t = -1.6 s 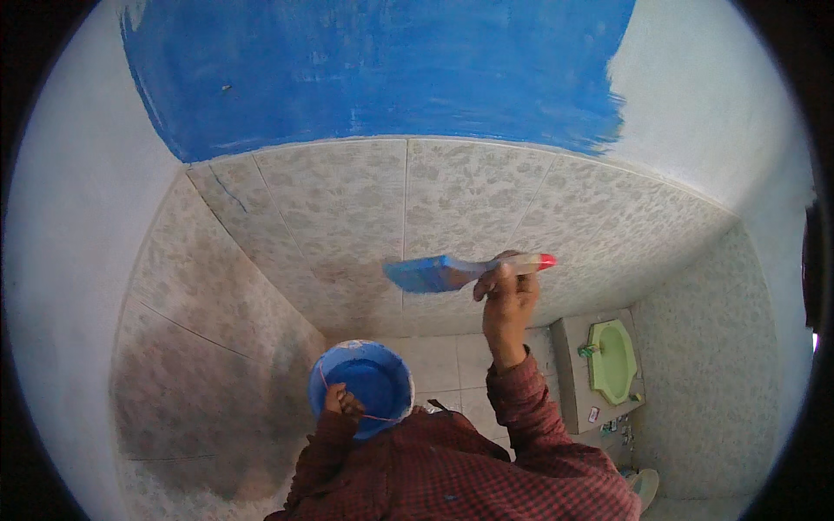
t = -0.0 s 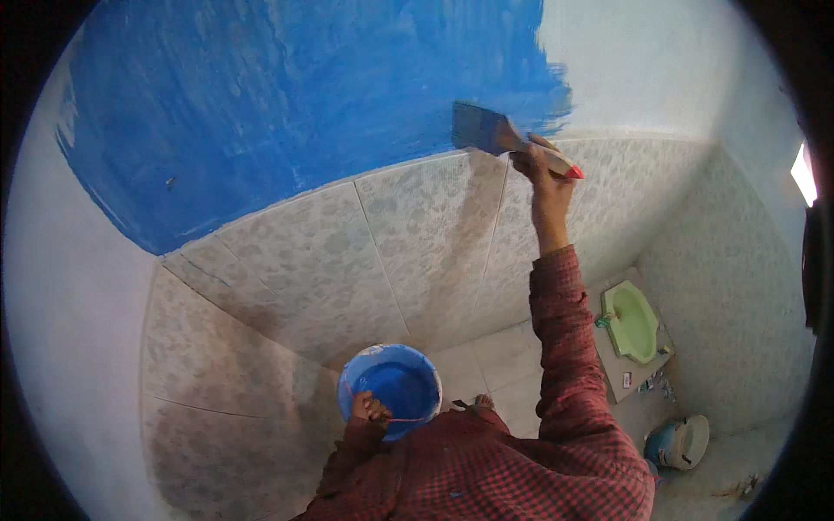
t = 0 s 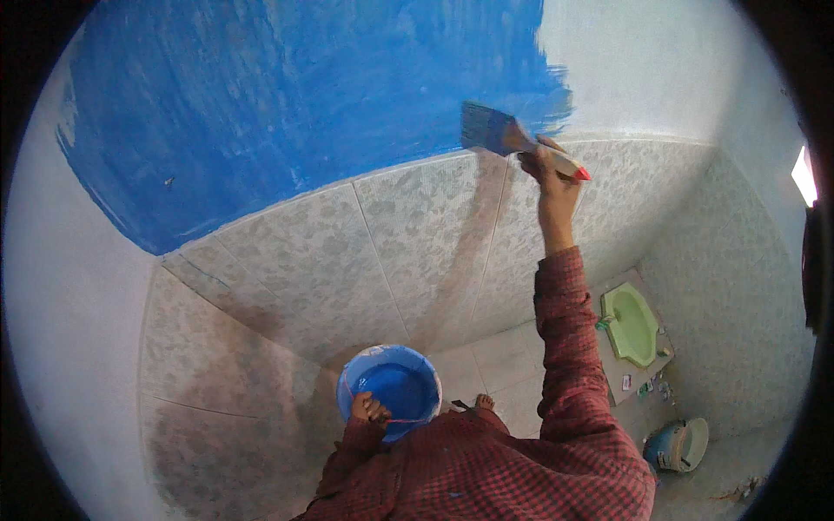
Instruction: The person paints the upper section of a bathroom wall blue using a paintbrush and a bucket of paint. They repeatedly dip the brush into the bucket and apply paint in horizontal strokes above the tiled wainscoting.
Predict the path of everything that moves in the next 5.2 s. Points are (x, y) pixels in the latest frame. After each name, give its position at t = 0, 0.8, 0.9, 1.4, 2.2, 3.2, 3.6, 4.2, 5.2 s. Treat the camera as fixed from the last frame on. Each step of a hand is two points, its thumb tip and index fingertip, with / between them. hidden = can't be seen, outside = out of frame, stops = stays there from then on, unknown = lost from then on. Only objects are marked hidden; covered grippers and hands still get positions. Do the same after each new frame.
wide paintbrush with red-tipped handle: (517, 138) (596, 117) (577, 110) (587, 123) (473, 280) (432, 330) (432, 333) (434, 336) (447, 315)
blue paint bucket: (390, 391) (420, 366) (421, 357) (434, 354) (447, 315) (430, 328) (431, 331) stops
left hand: (367, 395)/(365, 405) (408, 357)/(409, 358) (412, 345)/(414, 345) (431, 351)/(431, 347) (440, 304)/(443, 321) (461, 307)/(469, 317) (462, 303)/(471, 315) (463, 304)/(473, 316) (457, 307)/(468, 318)
right hand: (544, 150)/(541, 139) (615, 135)/(609, 127) (602, 127)/(594, 119) (607, 139)/(595, 130) (474, 277)/(470, 276) (426, 333)/(428, 332) (427, 337)/(431, 335) (430, 339)/(436, 336) (445, 321)/(447, 321)

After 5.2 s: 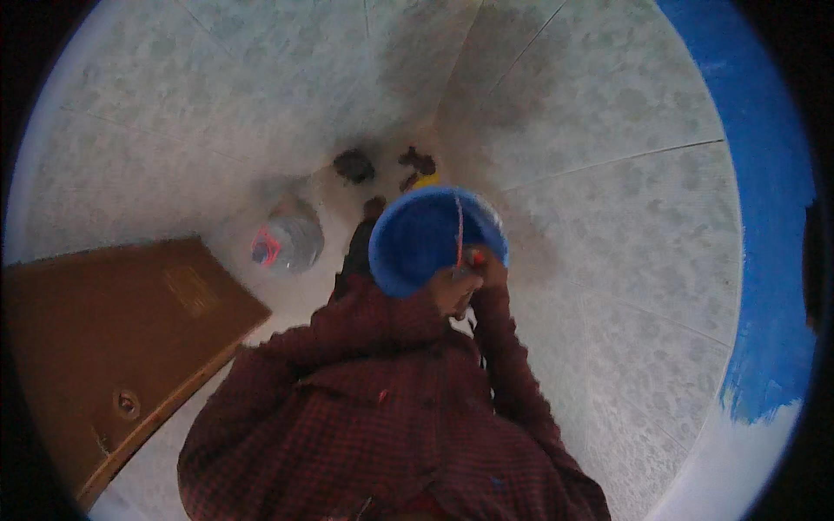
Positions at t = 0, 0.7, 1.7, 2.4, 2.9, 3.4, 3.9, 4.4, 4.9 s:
wide paintbrush with red-tipped handle: (470, 257) (471, 253) (469, 223) (432, 180) (434, 181) (456, 192) (578, 71) hidden hidden
blue paint bucket: (438, 245) (445, 250) (417, 175) (398, 145) (384, 138) (379, 129) (368, 120) stops
left hand: (479, 278)/(466, 293) (464, 265)/(468, 257) (438, 155)/(436, 163) (402, 151)/(378, 157) (394, 140)/(373, 145) (383, 135)/(367, 142) (374, 130)/(369, 136) (372, 127)/(379, 134) (382, 125)/(386, 132)
right hand: (462, 256)/(464, 257) (470, 248)/(474, 248) (476, 186)/(474, 192) (426, 181)/(429, 179) (443, 187)/(444, 189) (456, 200)/(457, 199) (573, 85)/(593, 79) unknown

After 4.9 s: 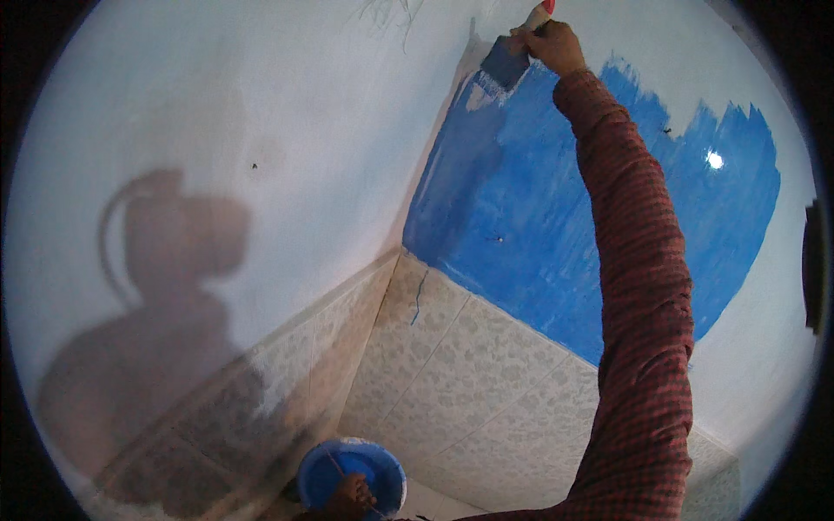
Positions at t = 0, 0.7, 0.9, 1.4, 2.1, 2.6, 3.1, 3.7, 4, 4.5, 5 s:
wide paintbrush with red-tipped handle: (517, 44) (477, 114) (480, 111) (530, 28) (550, 22) (455, 159) (515, 53) (467, 117) (490, 76) outside (503, 47)
blue paint bucket: (352, 482) (350, 480) (350, 479) (349, 478) (346, 477) (357, 479) (365, 482) (345, 471) (342, 464) (338, 447) (342, 452)
left hand: (365, 478)/(368, 480) (363, 474)/(365, 477) (363, 473)/(364, 476) (362, 473)/(364, 477) (360, 469)/(360, 474) (369, 472)/(369, 478) (373, 474)/(373, 481) (361, 461)/(359, 469) (356, 451)/(354, 459) (359, 440)/(355, 449) (359, 441)/(354, 449)
right hand: (514, 29)/(534, 37) (480, 124)/(475, 112) (480, 119)/(488, 113) (528, 33)/(532, 22) (538, 17)/(557, 20) (458, 160)/(452, 155) (517, 39)/(527, 45) (471, 128)/(464, 122) (483, 79)/(501, 82) outside (491, 43)/(506, 52)

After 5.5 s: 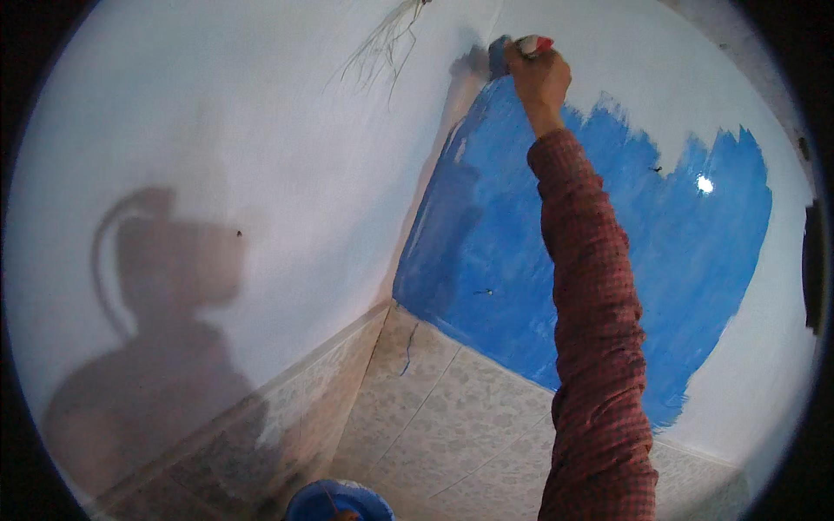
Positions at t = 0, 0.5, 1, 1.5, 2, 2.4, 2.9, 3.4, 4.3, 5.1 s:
wide paintbrush with red-tipped handle: (517, 51) (478, 144) (495, 95) (456, 170) (509, 76) (429, 241) (464, 180) (403, 319) (471, 167) (449, 336)
blue paint bucket: (339, 507) (343, 513) (341, 516) (341, 518) (339, 520) outside stops
left hand: (356, 494)/(352, 503) (357, 504)/(353, 514) (356, 509)/(352, 519) (354, 512)/outside (352, 514)/outside (353, 516)/outside outside outside outside (356, 520)/outside
right hand: (510, 47)/(524, 56) (469, 143)/(478, 148) (489, 89)/(503, 100) (444, 166)/(457, 166) (498, 83)/(509, 79) (433, 255)/(422, 242) (467, 195)/(453, 178) (402, 333)/(396, 322) (459, 181)/(469, 176) (452, 346)/(460, 335)

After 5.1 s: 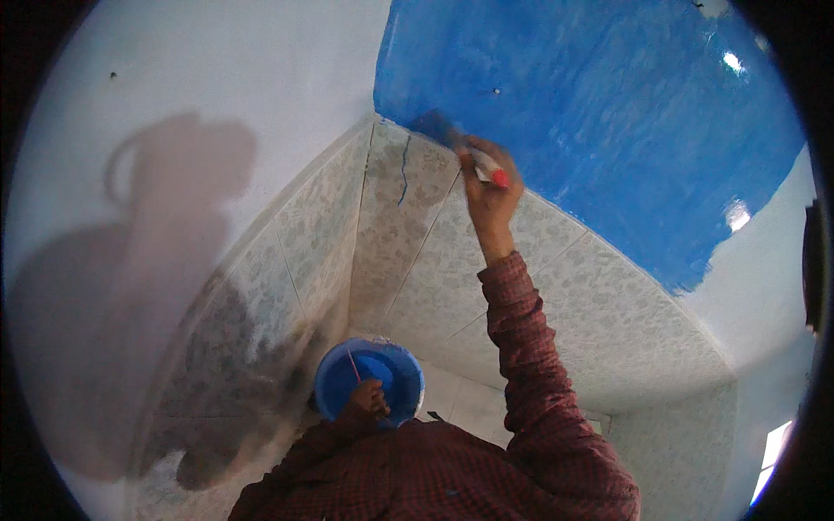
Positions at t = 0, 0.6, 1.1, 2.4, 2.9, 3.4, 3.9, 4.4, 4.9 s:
wide paintbrush with red-tipped handle: (460, 145) (458, 152) (552, 202) (704, 329) (673, 292) (713, 308) (684, 273) (686, 284) (702, 313)
blue paint bucket: (369, 386) (368, 391) (376, 383) (437, 412) (466, 416) (472, 408) (466, 407) (466, 406) (496, 412)
left hand: (379, 381)/(370, 396) (369, 385)/(362, 397) (367, 385)/(363, 389) (417, 409)/(413, 420) (453, 410)/(448, 420) (455, 408)/(445, 419) (449, 401)/(438, 411) (456, 401)/(444, 411) (479, 409)/(472, 420)
right hand: (464, 157)/(473, 143) (459, 161)/(469, 153) (551, 213)/(561, 209) (702, 331)/(705, 330) (674, 298)/(681, 297) (712, 309)/(716, 308) (684, 281)/(689, 277) (684, 289)/(691, 286) (705, 321)/(705, 317)

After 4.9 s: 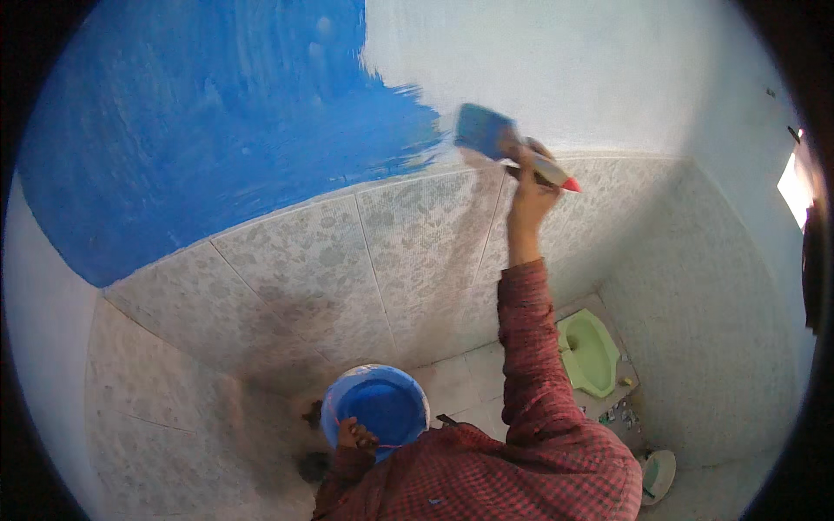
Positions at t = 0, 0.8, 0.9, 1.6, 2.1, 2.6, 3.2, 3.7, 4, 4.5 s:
wide paintbrush with red-tipped handle: (509, 145) (508, 151) (571, 149) (248, 215) (556, 118) (262, 169) (439, 329) (422, 388) (423, 394) (423, 396)
blue paint bucket: (375, 412) (411, 402) (406, 402) (398, 406) (384, 409) (386, 410) (391, 401) (429, 394) stops
left hand: (354, 418)/(351, 433) (386, 414)/(387, 430) (383, 413)/(384, 429) (387, 411)/(384, 425) (373, 413)/(369, 428) (372, 415)/(370, 428) (383, 399)/(380, 417) (428, 404)/(424, 424) (432, 409)/(431, 429) (433, 412)/(433, 432)
right hand: (522, 150)/(525, 142) (516, 160)/(519, 153) (568, 154)/(572, 150) (250, 212)/(252, 197) (551, 112)/(552, 108) (263, 166)/(268, 152) (447, 324)/(448, 319) (421, 391)/(423, 387) (424, 394)/(425, 391) (419, 396)/(428, 393)

